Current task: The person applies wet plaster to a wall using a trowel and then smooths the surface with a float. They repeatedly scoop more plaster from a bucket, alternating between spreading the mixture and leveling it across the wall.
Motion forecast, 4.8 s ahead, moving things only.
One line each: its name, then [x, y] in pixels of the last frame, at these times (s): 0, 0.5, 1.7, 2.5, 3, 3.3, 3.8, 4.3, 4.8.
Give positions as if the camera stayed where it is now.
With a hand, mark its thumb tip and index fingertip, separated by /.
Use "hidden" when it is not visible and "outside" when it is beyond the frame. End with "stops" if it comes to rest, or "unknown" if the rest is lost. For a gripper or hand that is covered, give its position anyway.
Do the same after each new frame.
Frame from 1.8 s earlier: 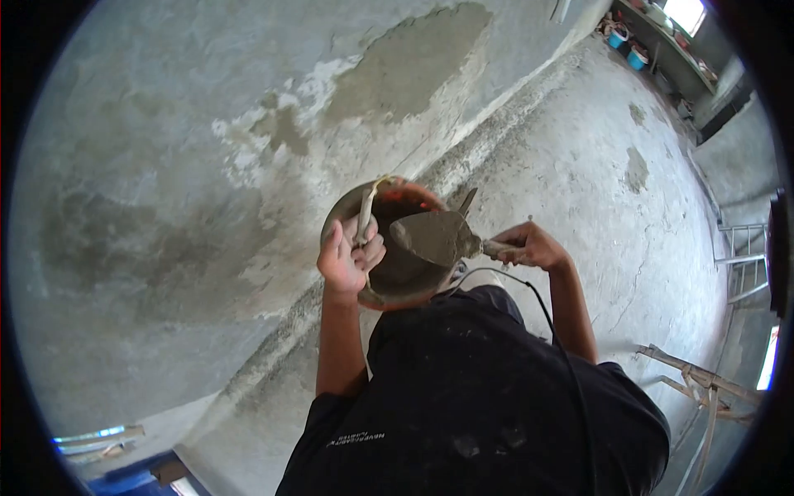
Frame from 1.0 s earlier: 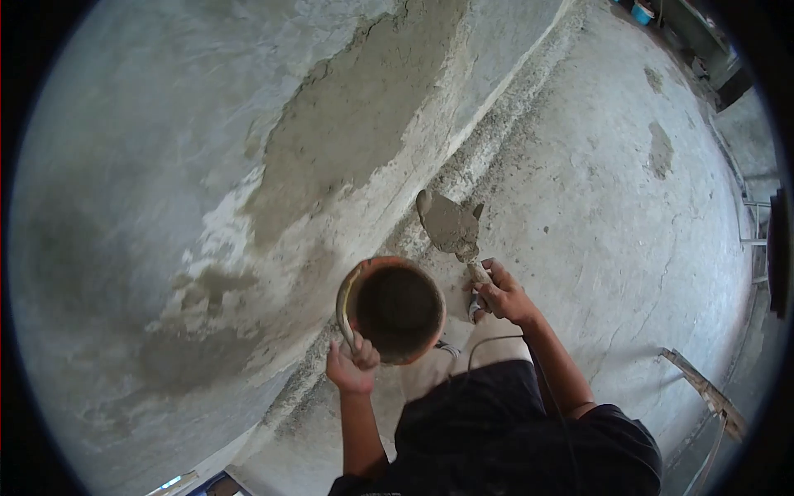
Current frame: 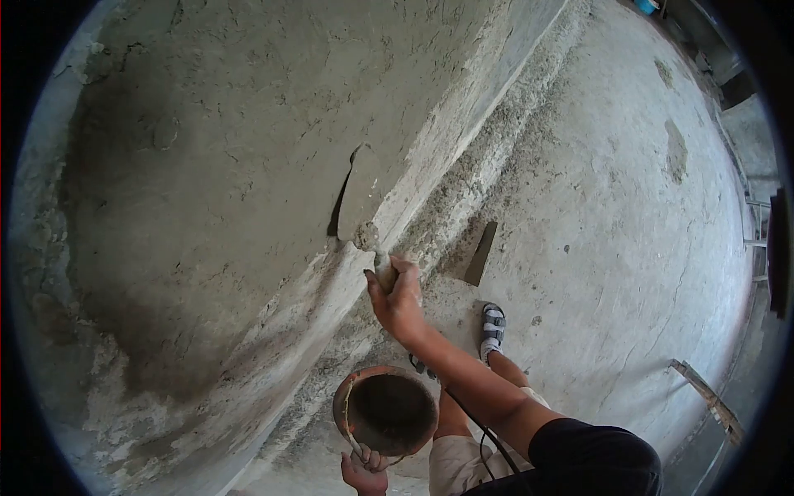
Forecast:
orange plaster bucket: [386, 410] [396, 395] [392, 399] [395, 398] [393, 397] [398, 398] [399, 386] [433, 326] [437, 335]
pointed trowel: [365, 217] [367, 216] [393, 240] [371, 190] [384, 220] [352, 226] [435, 395] [457, 332] [459, 342]
left hand: [337, 452]/[362, 459] [344, 445]/[367, 451] [345, 444]/[369, 452] [347, 442]/[370, 448] [344, 442]/[366, 447] [348, 441]/[370, 448] [365, 424]/[385, 429] [398, 386]/[412, 387] [393, 380]/[413, 385]
right hand: [371, 277]/[392, 261] [378, 279]/[398, 262] [394, 296]/[407, 283] [376, 250]/[391, 230] [388, 270]/[399, 254] [375, 273]/[381, 254] [470, 398]/[463, 383] [513, 268]/[514, 267] [482, 268]/[488, 268]

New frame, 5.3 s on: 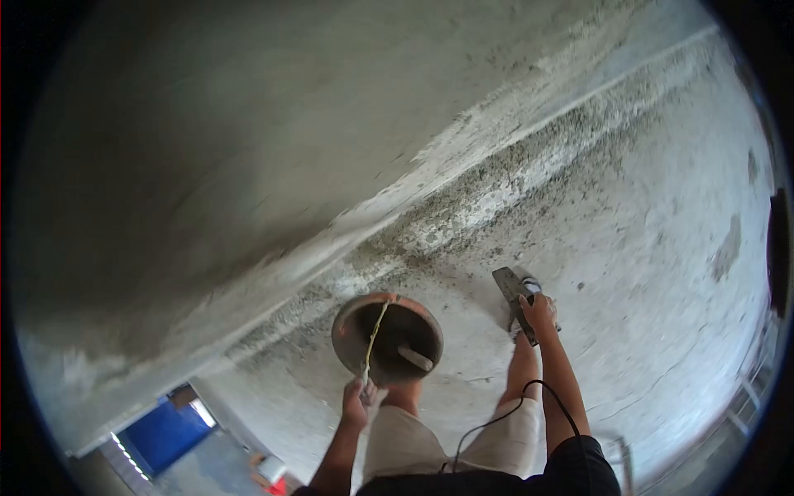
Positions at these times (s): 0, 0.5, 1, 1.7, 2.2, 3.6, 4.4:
orange plaster bucket: [387, 339] [397, 354] [383, 373] [366, 365] [384, 372] [402, 358] [413, 347]
pointed trowel: [412, 357] [428, 370] [407, 387] [392, 376] [409, 385] [429, 373] [441, 362]
long flat plastering float: [517, 304] [446, 263] [259, 232] [167, 277] [280, 277] [437, 174] [467, 145]
left hand: [356, 380]/[365, 389] [363, 390]/[374, 401] [360, 398]/[372, 409] [338, 399]/[352, 409] [349, 400]/[365, 411] [360, 390]/[376, 403] [376, 382]/[393, 391]
right hand: [523, 301]/[539, 291] [522, 248]/[539, 247] [327, 233]/[336, 218] [247, 262]/[260, 252] [340, 273]/[347, 266] [456, 182]/[466, 175] [473, 155]/[478, 144]

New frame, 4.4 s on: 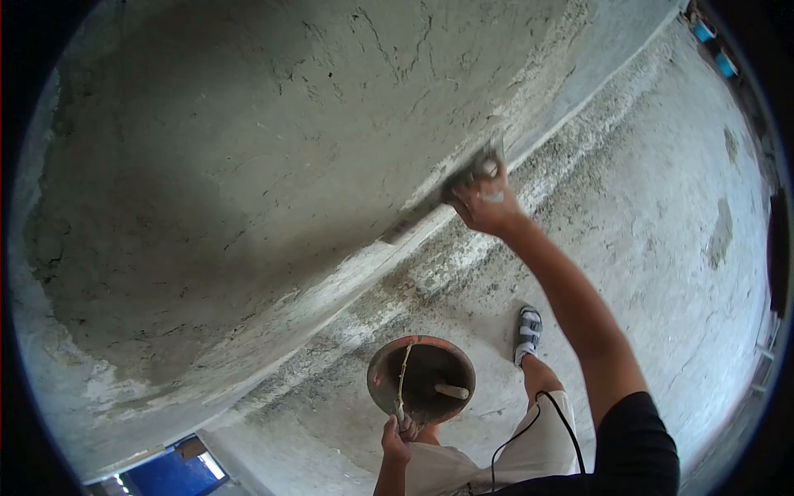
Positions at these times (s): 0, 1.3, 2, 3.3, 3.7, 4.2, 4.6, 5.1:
orange plaster bucket: [421, 379] [439, 367] [432, 383] [383, 409] [382, 403] [391, 402] [401, 395] [431, 378]
pointed trowel: [448, 391] [466, 374] [452, 397] [405, 419] [408, 410] [416, 411] [426, 404] [455, 387]
long flat plastering float: [447, 192] [516, 264] [484, 286] [230, 364] [286, 317] [241, 282] [400, 262] [516, 314]
left hand: [389, 414]/[405, 421] [406, 410]/[420, 419] [421, 406]/[424, 416] [368, 432]/[378, 440] [364, 431]/[377, 441] [369, 425]/[379, 436] [377, 423]/[388, 435] [402, 416]/[412, 424]
right hand: [455, 200]/[458, 190] [511, 272]/[521, 271] [497, 291]/[494, 280] [292, 351]/[309, 350] [306, 321]/[318, 317] [309, 264]/[344, 256] [404, 266]/[419, 259] [521, 321]/[527, 306]

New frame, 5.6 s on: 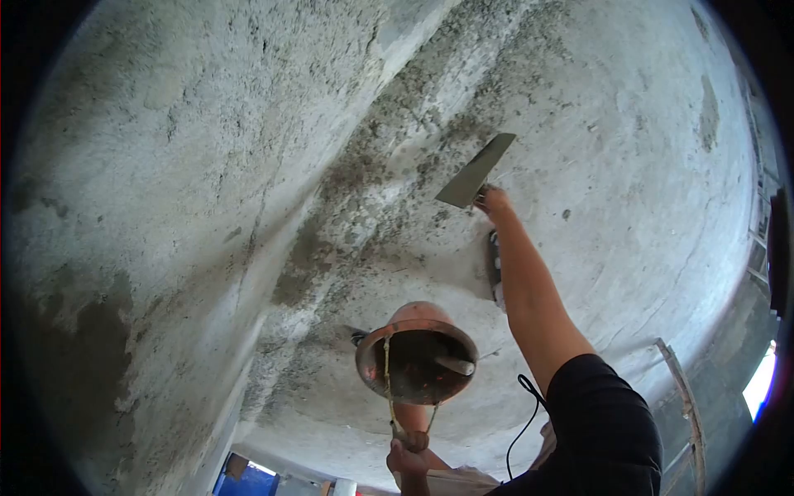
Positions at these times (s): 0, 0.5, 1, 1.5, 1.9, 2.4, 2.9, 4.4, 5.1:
orange plaster bucket: [416, 356] outside hidden outside outside hidden hidden hidden outside
pointed trowel: [453, 365] outside hidden hidden hidden outside outside hidden hidden
left hand: [386, 441]/[407, 439] outside unknown
right hand: [481, 184]/[477, 185] [553, 356]/[556, 348] unknown

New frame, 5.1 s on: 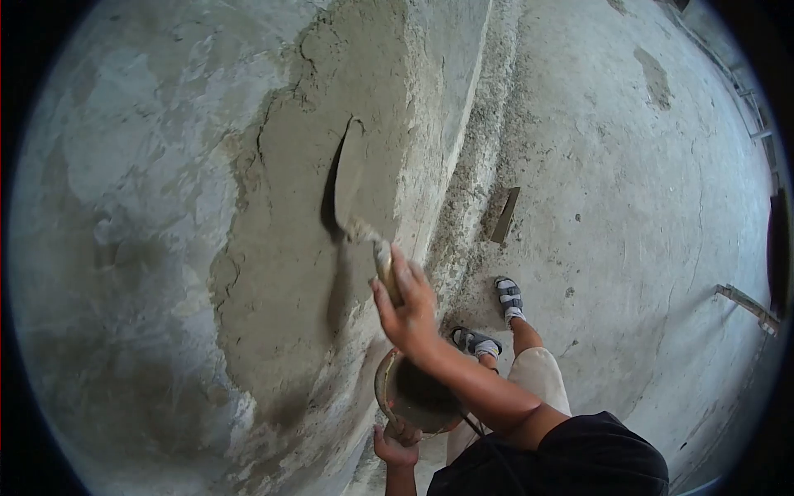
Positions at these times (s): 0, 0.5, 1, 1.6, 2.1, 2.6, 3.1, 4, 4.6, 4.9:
orange plaster bucket: [422, 392] [427, 379] [422, 373] [421, 385] [417, 384] [421, 383] [425, 379] [423, 381] [426, 379] [428, 375]
pointed trowel: [360, 207] [378, 187] [393, 245] [343, 214] [358, 214] [343, 253] [352, 221] [375, 227] [336, 252] [401, 209]
left hand: [369, 425]/[400, 419] [377, 418]/[405, 423] [373, 414]/[401, 419] [375, 418]/[401, 425] [374, 416]/[399, 423] [376, 412]/[401, 420] stops
right hand: [380, 285]/[393, 250] [394, 257]/[412, 220] [443, 316]/[415, 282] [366, 295]/[382, 254] [380, 295]/[395, 252] [382, 328]/[392, 286] [368, 293]/[386, 254] [394, 303]/[407, 260] [389, 315]/[387, 270] [425, 276]/[425, 244]

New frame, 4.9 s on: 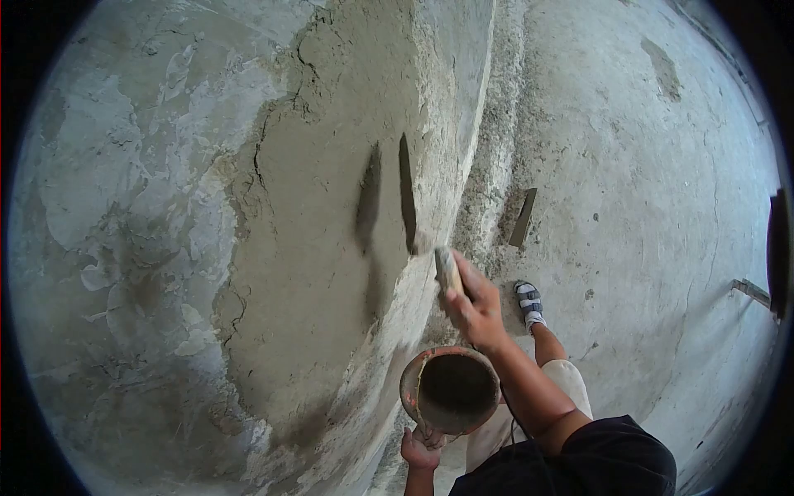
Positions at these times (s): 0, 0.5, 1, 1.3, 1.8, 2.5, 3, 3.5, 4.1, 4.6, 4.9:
orange plaster bucket: [449, 389] [450, 388] [449, 389] [451, 392] [450, 393] [459, 381] [464, 377] [469, 368] [470, 346] [470, 339] [470, 334]
pointed trowel: [419, 223] [366, 285] [350, 240] [360, 306] [336, 277] [381, 224] [401, 200] [383, 326] [462, 220] [457, 202] [407, 189]
left hand: [401, 427]/[428, 432] [405, 422]/[431, 428] [408, 426]/[433, 431] [408, 425]/[433, 431] [411, 426]/[434, 432] [417, 418]/[441, 425] [422, 415]/[446, 422] [426, 408]/[449, 414] [435, 390]/[454, 400] [450, 380]/[453, 397] [444, 381]/[451, 396]
right hand: [447, 295]/[446, 260] [411, 350]/[407, 308] [400, 318]/[404, 273] [412, 365]/[412, 327] [399, 339]/[400, 295] [417, 289]/[422, 249] [433, 280]/[437, 237] [446, 352]/[425, 313] [510, 272]/[479, 279] [488, 258]/[479, 231] [427, 256]/[438, 215]

